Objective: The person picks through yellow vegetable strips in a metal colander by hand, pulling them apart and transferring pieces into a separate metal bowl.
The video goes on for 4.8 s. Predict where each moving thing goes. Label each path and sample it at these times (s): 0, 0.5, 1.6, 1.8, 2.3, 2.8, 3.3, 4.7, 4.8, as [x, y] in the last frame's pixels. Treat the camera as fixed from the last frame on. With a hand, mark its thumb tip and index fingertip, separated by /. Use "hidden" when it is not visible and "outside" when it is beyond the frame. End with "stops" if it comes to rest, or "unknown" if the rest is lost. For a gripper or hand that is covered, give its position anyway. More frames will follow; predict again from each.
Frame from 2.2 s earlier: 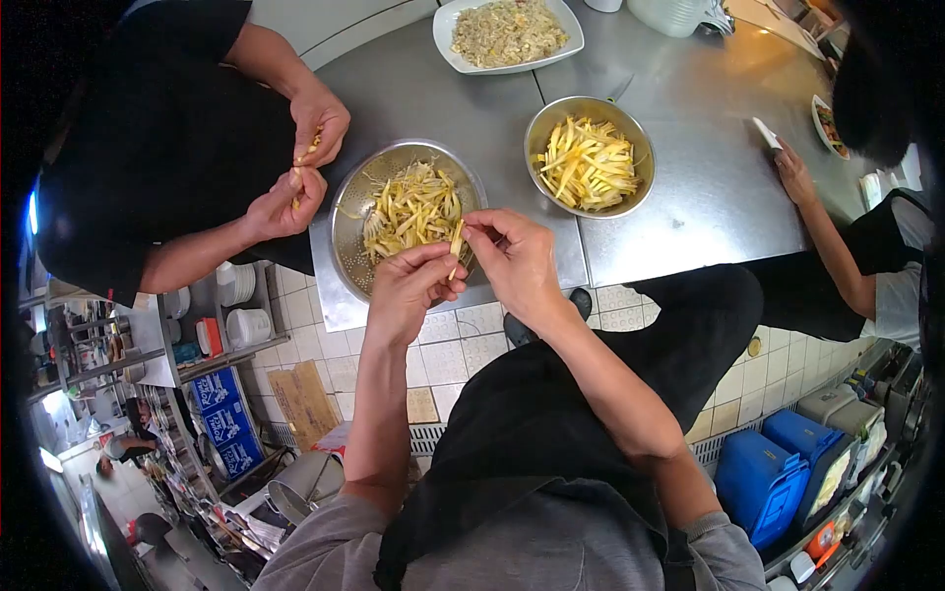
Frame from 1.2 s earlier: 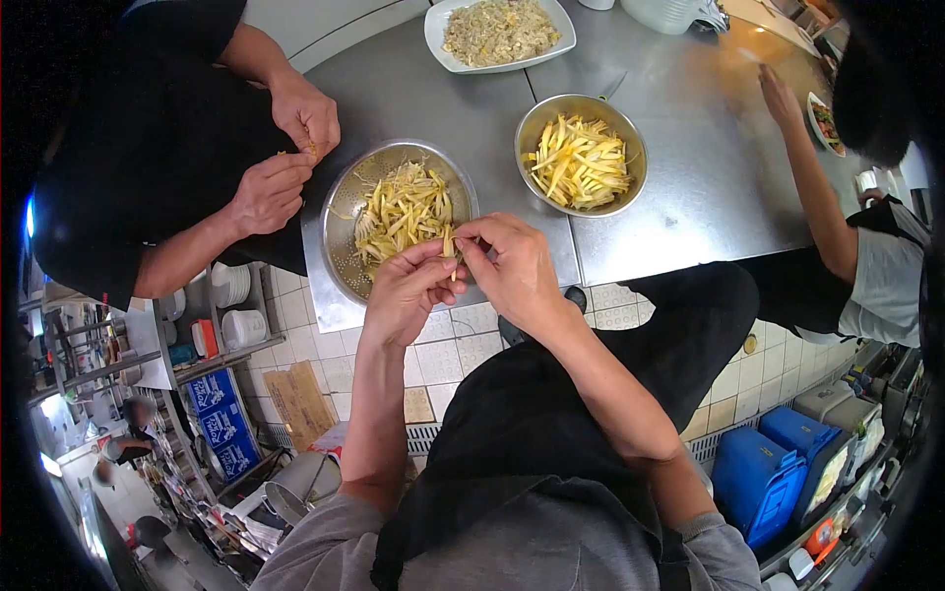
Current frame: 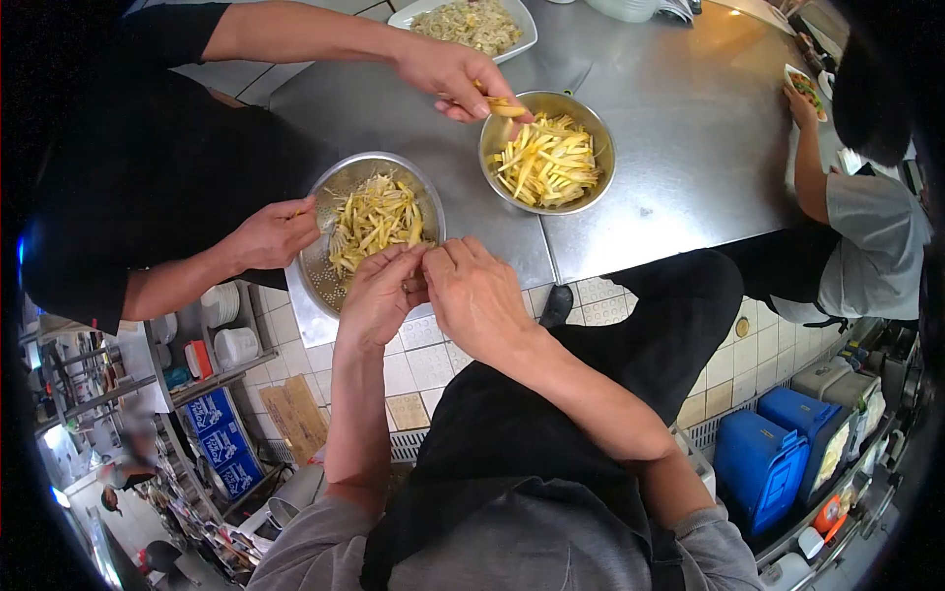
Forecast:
yellow vegetable strip: [443, 191] [483, 137] hidden hidden hidden hidden hidden hidden hidden
yellow vegetable strip: hidden hidden hidden hidden [396, 236] [416, 247] [412, 258] hidden hidden
yellow vegetable strip: hidden hidden hidden hidden hidden hidden hidden [356, 239] [384, 249]
left hand: [415, 245]/[431, 251] [481, 149]/[489, 161] [368, 219]/[361, 222] [364, 219]/[358, 220] [372, 243]/[373, 234] [401, 262]/[403, 254] [399, 239]/[416, 243] [349, 228]/[348, 231] [361, 230]/[358, 235]
right hand: [439, 285]/[438, 266] [474, 302]/[476, 297] [437, 274]/[436, 265] [442, 268]/[432, 253] [422, 242]/[421, 227] [435, 239]/[439, 237] [427, 258]/[434, 254] [417, 273]/[407, 257] [410, 271]/[407, 254]

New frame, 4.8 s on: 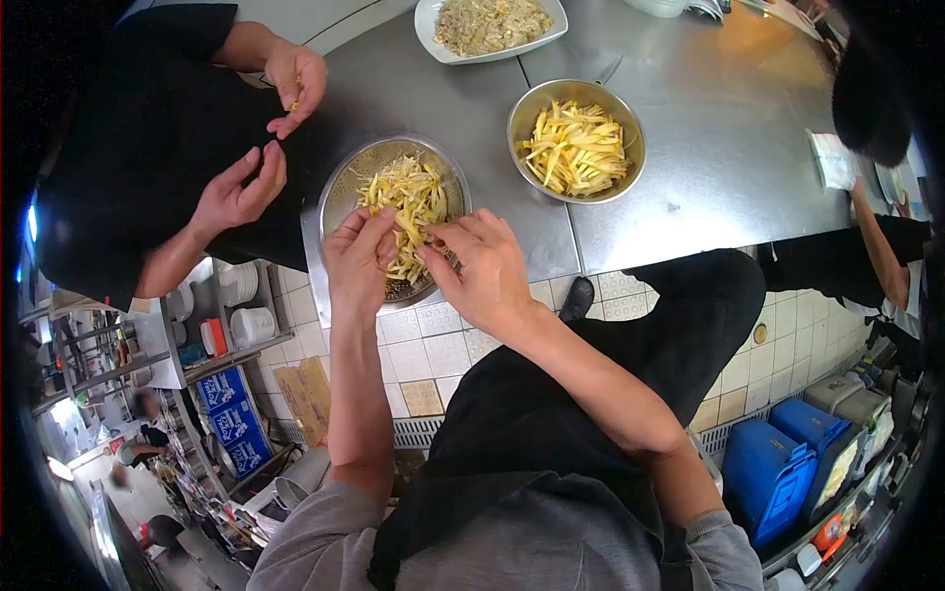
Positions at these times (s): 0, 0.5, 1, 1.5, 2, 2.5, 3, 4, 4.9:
yellow vegetable strip: [408, 229] [426, 229] [428, 254] [413, 241] [354, 227] [395, 236] [361, 231] [422, 265] [543, 128]
left hand: [385, 209]/[382, 214] [407, 224]/[408, 224] [434, 229]/[452, 248] [406, 216]/[420, 224] [347, 217]/[364, 208] [414, 233]/[401, 236] [387, 220]/[389, 222] [418, 240]/[430, 246] [535, 128]/[536, 117]
right hand: [433, 252]/[431, 235] [450, 233]/[455, 227] [448, 236]/[452, 231] [438, 263]/[440, 253] [453, 258]/[451, 252] [453, 254]/[449, 243] [430, 253]/[435, 246] [435, 244]/[439, 238] [441, 259]/[435, 236]

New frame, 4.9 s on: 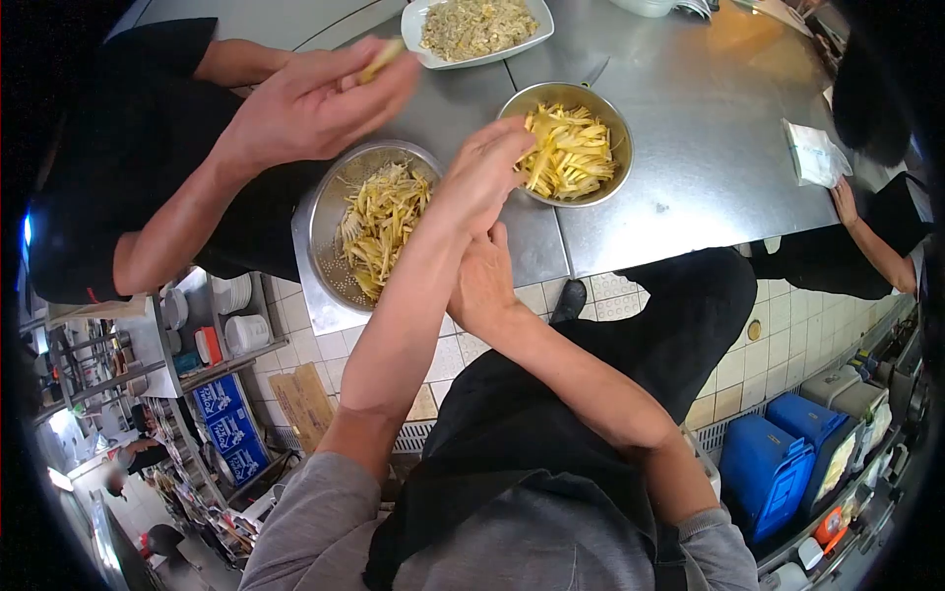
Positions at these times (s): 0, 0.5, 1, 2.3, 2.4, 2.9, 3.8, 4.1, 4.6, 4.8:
yellow vegetable strip: hidden hidden hidden [407, 262] [406, 262] [393, 280] hidden hidden hidden hidden
left hand: [520, 133]/[521, 122] [357, 253]/[359, 239] [393, 218]/[382, 218] [405, 235]/[407, 235] [404, 235]/[407, 235] [396, 255]/[404, 252] [415, 198]/[411, 207] [430, 207]/[418, 207] [429, 210]/[422, 209] [420, 200]/[419, 204]
right hand: [429, 266]/[423, 243] [437, 266]/[433, 255] [446, 263]/[444, 253] [431, 270]/[431, 259] [432, 271]/[431, 259] [432, 272]/[429, 263] [442, 268]/[441, 263] [448, 267]/[443, 257] [446, 266]/[447, 261] [445, 264]/[442, 255]

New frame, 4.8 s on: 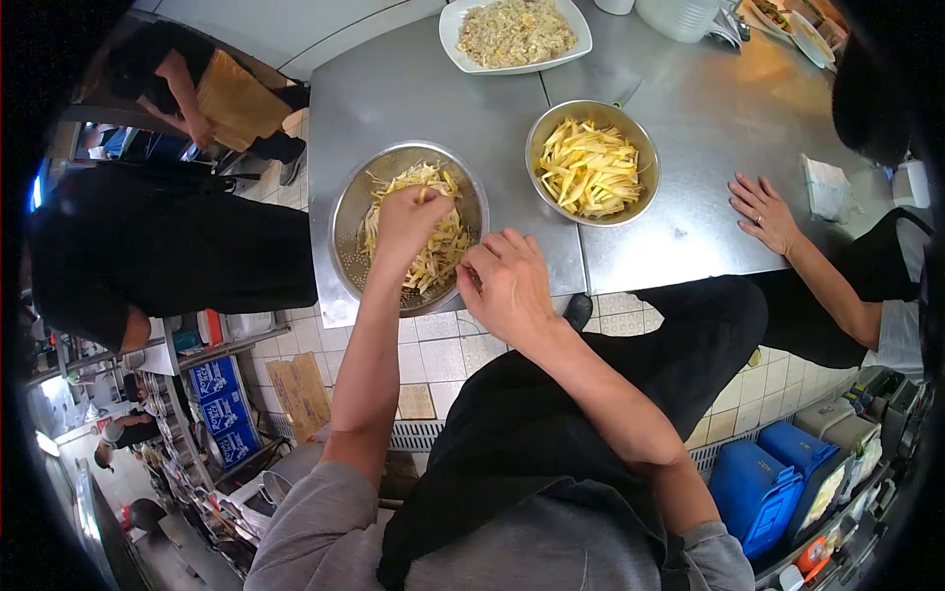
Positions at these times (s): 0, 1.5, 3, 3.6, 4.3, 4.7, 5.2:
yellow vegetable strip: [422, 195] [451, 240] [436, 191] hidden hidden hidden hidden
left hand: [447, 205]/[446, 208] [454, 212]/[462, 215] [428, 161]/[439, 141] [392, 208]/[395, 185] [351, 255]/[358, 240] [373, 258]/[375, 242] [358, 262]/[358, 246]
right hand: [470, 271]/[467, 262] [483, 247]/[476, 237] [464, 247]/[463, 231] [664, 174]/[675, 152] [667, 171]/[669, 167] [667, 164]/[667, 165] [644, 168]/[649, 147]

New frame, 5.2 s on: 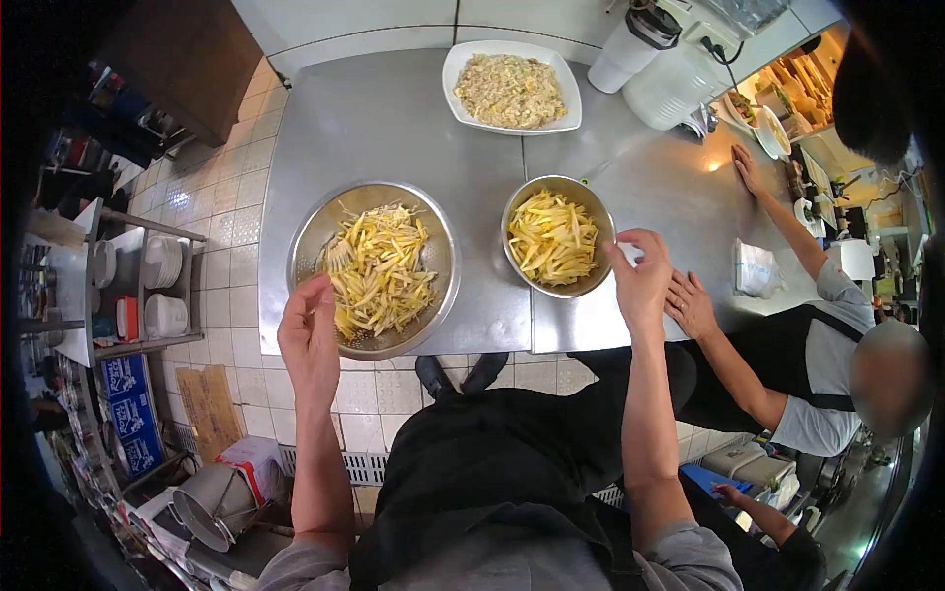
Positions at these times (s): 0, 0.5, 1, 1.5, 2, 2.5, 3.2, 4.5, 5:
perforated metal colander: [374, 269] [374, 269] [374, 269] [376, 270] [397, 265] [399, 271] stops
handful of yellow vegetable strips: hidden hidden hidden [388, 252] [348, 241] hidden hidden hidden hidden
small bunch of yellow vegetable strips: hidden hidden hidden hidden hidden hidden [377, 290] [383, 317] [379, 307]
left hand: [326, 297]/[326, 280] [351, 289]/[343, 264] [395, 291]/[394, 235] [382, 271]/[384, 241] [374, 263]/[371, 237] [350, 265]/[347, 256] [371, 301]/[370, 295] [392, 316]/[407, 317] [401, 301]/[402, 318]
right hand: [607, 250]/[615, 232] [565, 274]/[580, 253] [407, 368]/[403, 347] [403, 363]/[404, 350] [414, 360]/[415, 345] [430, 362]/[429, 343] [421, 338]/[419, 322] [417, 320]/[418, 315] [413, 341]/[415, 335]

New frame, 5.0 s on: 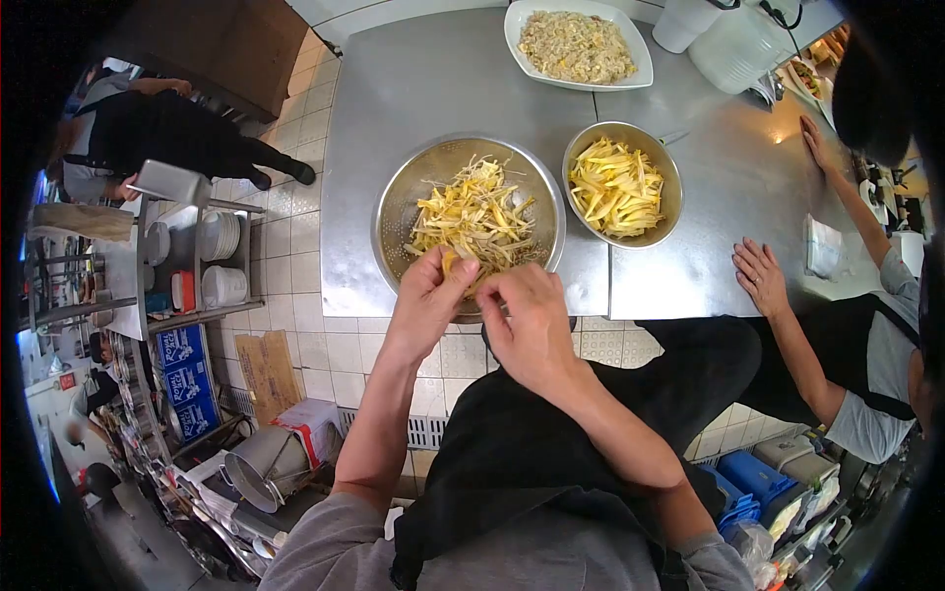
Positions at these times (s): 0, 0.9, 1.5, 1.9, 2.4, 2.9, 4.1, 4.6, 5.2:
small bunch of yellow vegetable strips: [449, 263] [383, 226] [418, 228] [453, 249] [471, 254] [444, 243] [407, 215] [446, 236] [467, 254]
left hand: [474, 257]/[474, 275] [390, 205]/[401, 232] [434, 232]/[427, 221] [463, 256]/[465, 263] [483, 258]/[481, 272] [455, 229]/[463, 242] [437, 206]/[431, 209] [455, 234]/[450, 228] [488, 259]/[488, 270]
right hand: [486, 300]/[488, 293] [504, 290]/[504, 286] [506, 285]/[503, 275] [496, 256]/[492, 230] [507, 258]/[509, 249] [491, 296]/[496, 289] [509, 274]/[503, 247] [497, 260]/[496, 248] [506, 254]/[504, 235]

